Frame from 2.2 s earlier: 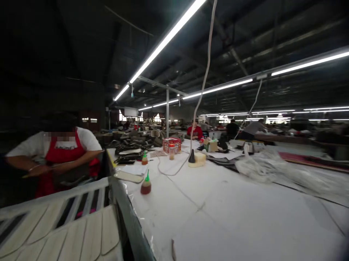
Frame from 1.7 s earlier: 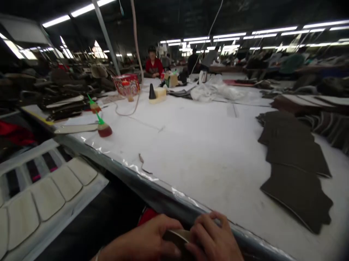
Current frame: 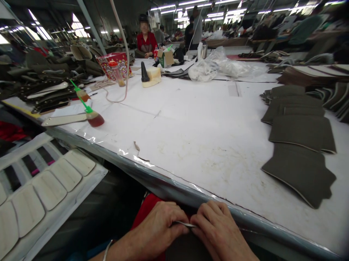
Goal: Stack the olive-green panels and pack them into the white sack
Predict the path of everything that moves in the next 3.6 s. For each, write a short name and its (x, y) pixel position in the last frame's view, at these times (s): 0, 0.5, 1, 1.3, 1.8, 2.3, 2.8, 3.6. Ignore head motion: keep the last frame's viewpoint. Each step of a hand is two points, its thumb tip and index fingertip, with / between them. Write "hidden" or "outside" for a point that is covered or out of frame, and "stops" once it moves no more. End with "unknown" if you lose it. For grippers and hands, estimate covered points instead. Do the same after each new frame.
olive-green panel: (184, 244) (186, 245) (193, 246) (194, 245) (194, 244) (190, 250) (190, 248) (192, 247)
left hand: (189, 231)/(188, 239) (187, 234)/(187, 240) (186, 230)/(184, 237) (182, 229)/(180, 234) (181, 226)/(179, 231) (174, 228)/(180, 230) (161, 209)/(161, 218) (180, 212)/(178, 220)
right hand: (194, 223)/(194, 230) (194, 228)/(195, 232) (209, 231)/(215, 242) (214, 231)/(223, 245) (214, 236)/(226, 248) (211, 242)/(221, 252) (212, 244)/(221, 254) (212, 244)/(218, 251)

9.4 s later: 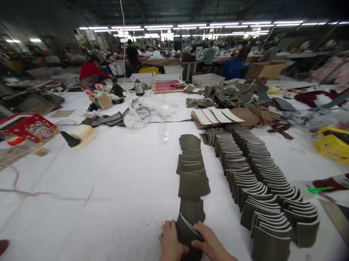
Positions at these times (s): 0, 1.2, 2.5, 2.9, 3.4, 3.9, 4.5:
stack of olive-green panels: (193, 194) (198, 201) (197, 188) (198, 186) (197, 182) stops
left hand: (183, 255)/(176, 224) (186, 223)/(183, 213) (192, 197)/(196, 180) (192, 190)/(196, 187) (191, 185)/(194, 170) (198, 185)/(196, 174) (197, 185)/(197, 169)
right hand: (196, 246)/(192, 233) (222, 198)/(221, 200) (207, 191)/(202, 194) (204, 177)/(198, 168) (201, 174)/(203, 176) (199, 165)/(198, 166) (196, 164)/(194, 162)

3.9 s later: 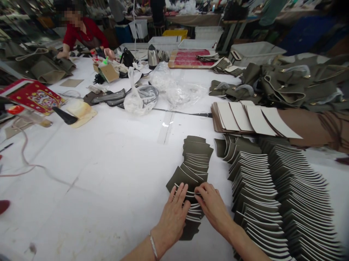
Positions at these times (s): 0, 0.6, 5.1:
right hand: (197, 195)/(194, 194) (193, 188)/(192, 184) unknown

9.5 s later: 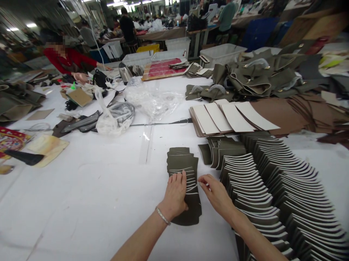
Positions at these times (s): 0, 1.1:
left hand: (186, 209)/(186, 172) (186, 215)/(187, 184)
right hand: (202, 183)/(199, 185) (189, 170)/(187, 164)

